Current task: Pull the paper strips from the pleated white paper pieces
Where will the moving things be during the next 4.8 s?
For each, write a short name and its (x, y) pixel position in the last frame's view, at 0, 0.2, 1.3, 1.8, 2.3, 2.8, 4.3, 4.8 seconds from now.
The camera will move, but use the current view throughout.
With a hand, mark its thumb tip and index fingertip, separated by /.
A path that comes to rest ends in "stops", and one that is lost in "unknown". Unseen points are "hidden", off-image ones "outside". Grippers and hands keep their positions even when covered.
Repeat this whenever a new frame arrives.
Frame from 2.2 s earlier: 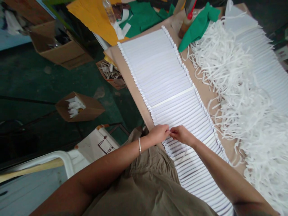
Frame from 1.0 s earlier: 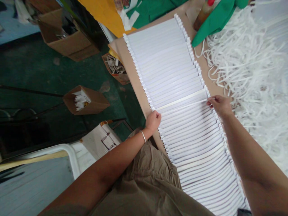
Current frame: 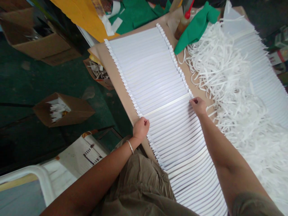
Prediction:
white paper strip: hidden hidden (178, 133) (165, 129) (169, 111) (169, 108) stops
left hand: (147, 121)/(147, 124) (148, 121)/(147, 124) (170, 138)/(176, 134) (150, 132)/(150, 137) (146, 120)/(147, 123) (146, 119)/(146, 122) (152, 125)/(154, 126) (160, 137)/(161, 141)
right hand: (191, 101)/(192, 102) (191, 101)/(192, 102) (182, 138)/(180, 137) (182, 129)/(181, 130) (190, 103)/(192, 105) (190, 100)/(192, 101) unknown

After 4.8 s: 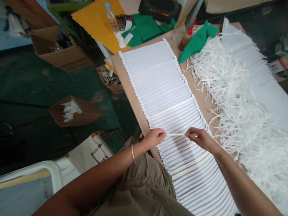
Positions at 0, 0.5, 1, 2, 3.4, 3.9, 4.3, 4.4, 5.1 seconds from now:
white paper strip: (176, 135) (170, 116) (176, 128) hidden hidden hidden hidden hidden hidden
white paper strip: hidden hidden (211, 111) (173, 122) (173, 108) (171, 107) (170, 109) (170, 109) hidden
white paper strip: hidden hidden hidden hidden hidden hidden (205, 99) (207, 111) (171, 120)
left hand: (166, 136)/(167, 140) (153, 121)/(152, 124) (159, 135)/(157, 139) (166, 124)/(166, 126) (151, 117)/(150, 120) (151, 117)/(150, 120) (148, 119)/(147, 119) (148, 120)/(147, 119) (172, 123)/(171, 129)
right hand: (186, 135)/(186, 137) (185, 112)/(188, 115) (203, 117)/(206, 120) (177, 122)/(178, 124) (193, 99)/(194, 101) (190, 99)/(191, 100) (206, 106)/(206, 104) (208, 111)/(207, 108) (172, 124)/(170, 123)

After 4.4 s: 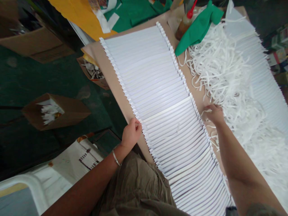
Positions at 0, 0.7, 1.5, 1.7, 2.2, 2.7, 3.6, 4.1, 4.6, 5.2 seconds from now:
white paper strip: (205, 112) (168, 131) (163, 117) (165, 113) (167, 108) (166, 107) (165, 107) (165, 107) (167, 109) hidden
white paper strip: hidden hidden hidden hidden hidden hidden hidden hidden (194, 81) (183, 114)
left hand: (141, 125)/(140, 125) (168, 131)/(167, 138) (143, 123)/(143, 127) (142, 121)/(142, 124) (143, 119)/(143, 122) (143, 119)/(143, 122) (143, 118)/(143, 122) (143, 118)/(143, 122) (142, 120)/(141, 121) (171, 126)/(170, 129)
right hand: (206, 112)/(206, 108) (169, 133)/(166, 132) (183, 111)/(185, 112) (186, 105)/(190, 108) (189, 97)/(190, 98) (188, 94)/(190, 96) (187, 95)/(188, 96) (186, 96)/(187, 96) (196, 79)/(196, 83) (170, 130)/(168, 133)

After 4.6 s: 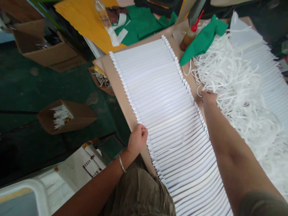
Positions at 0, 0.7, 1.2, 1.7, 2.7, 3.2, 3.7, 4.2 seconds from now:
white paper strip: (200, 91) (188, 128) (168, 131) (170, 119) (168, 115) (168, 115) (174, 115) hidden
white paper strip: hidden hidden hidden hidden hidden hidden (199, 90) (191, 126)
left hand: (146, 130)/(145, 131) (175, 138)/(175, 141) (150, 135)/(148, 140) (146, 128)/(146, 131) (146, 125)/(146, 128) (145, 124)/(145, 128) (152, 121)/(151, 121) (187, 124)/(190, 127)
right hand: (201, 89)/(202, 93) (174, 144)/(173, 147) (188, 128)/(188, 129) unknown

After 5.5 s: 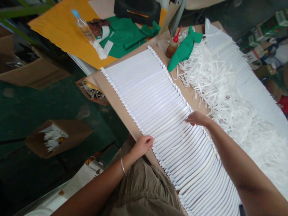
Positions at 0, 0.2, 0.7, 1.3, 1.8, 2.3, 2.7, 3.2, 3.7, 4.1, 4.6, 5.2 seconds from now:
white paper strip: hidden hidden (193, 93) (175, 120) (161, 126) (164, 116) (164, 114) (164, 112) (164, 112) (168, 114) hidden hidden
white paper strip: hidden hidden hidden hidden hidden hidden hidden hidden hidden (194, 93) (178, 121) (164, 119)
left hand: (153, 139)/(152, 145) (155, 145)/(152, 150) (155, 134)/(152, 138) (165, 132)/(163, 135) (147, 132)/(147, 135) (144, 128)/(144, 131) (144, 127)/(145, 130) (144, 127)/(144, 129) (144, 126)/(143, 129) (150, 131)/(150, 131) (169, 132)/(167, 136) (143, 130)/(144, 134)
right hand: (184, 118)/(189, 121) (194, 102)/(194, 104) (194, 93)/(194, 93) (166, 132)/(162, 131) (174, 120)/(176, 122) (182, 104)/(184, 105) (182, 102)/(183, 103) (182, 99)/(183, 100) (184, 98)/(184, 97) (195, 94)/(195, 94) (170, 137)/(163, 132) (182, 113)/(184, 114)

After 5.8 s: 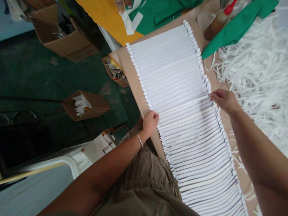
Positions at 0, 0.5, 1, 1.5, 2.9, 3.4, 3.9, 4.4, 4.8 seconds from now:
white paper strip: hidden hidden hidden (223, 101) (192, 116) (178, 113) (183, 102) (184, 100) (182, 100)
left hand: (157, 115)/(157, 118) (158, 114)/(157, 118) (157, 114)/(157, 118) (157, 115)/(156, 114) (169, 126)/(169, 130) (157, 118)/(157, 120) (156, 112)/(157, 115) stops
right hand: (210, 96)/(211, 97) (209, 94)/(210, 96) (207, 94)/(208, 95) (228, 91)/(233, 89) (179, 125)/(175, 123) (200, 111)/(200, 113) (209, 95)/(210, 97) (210, 90)/(210, 91) (207, 89)/(208, 90)

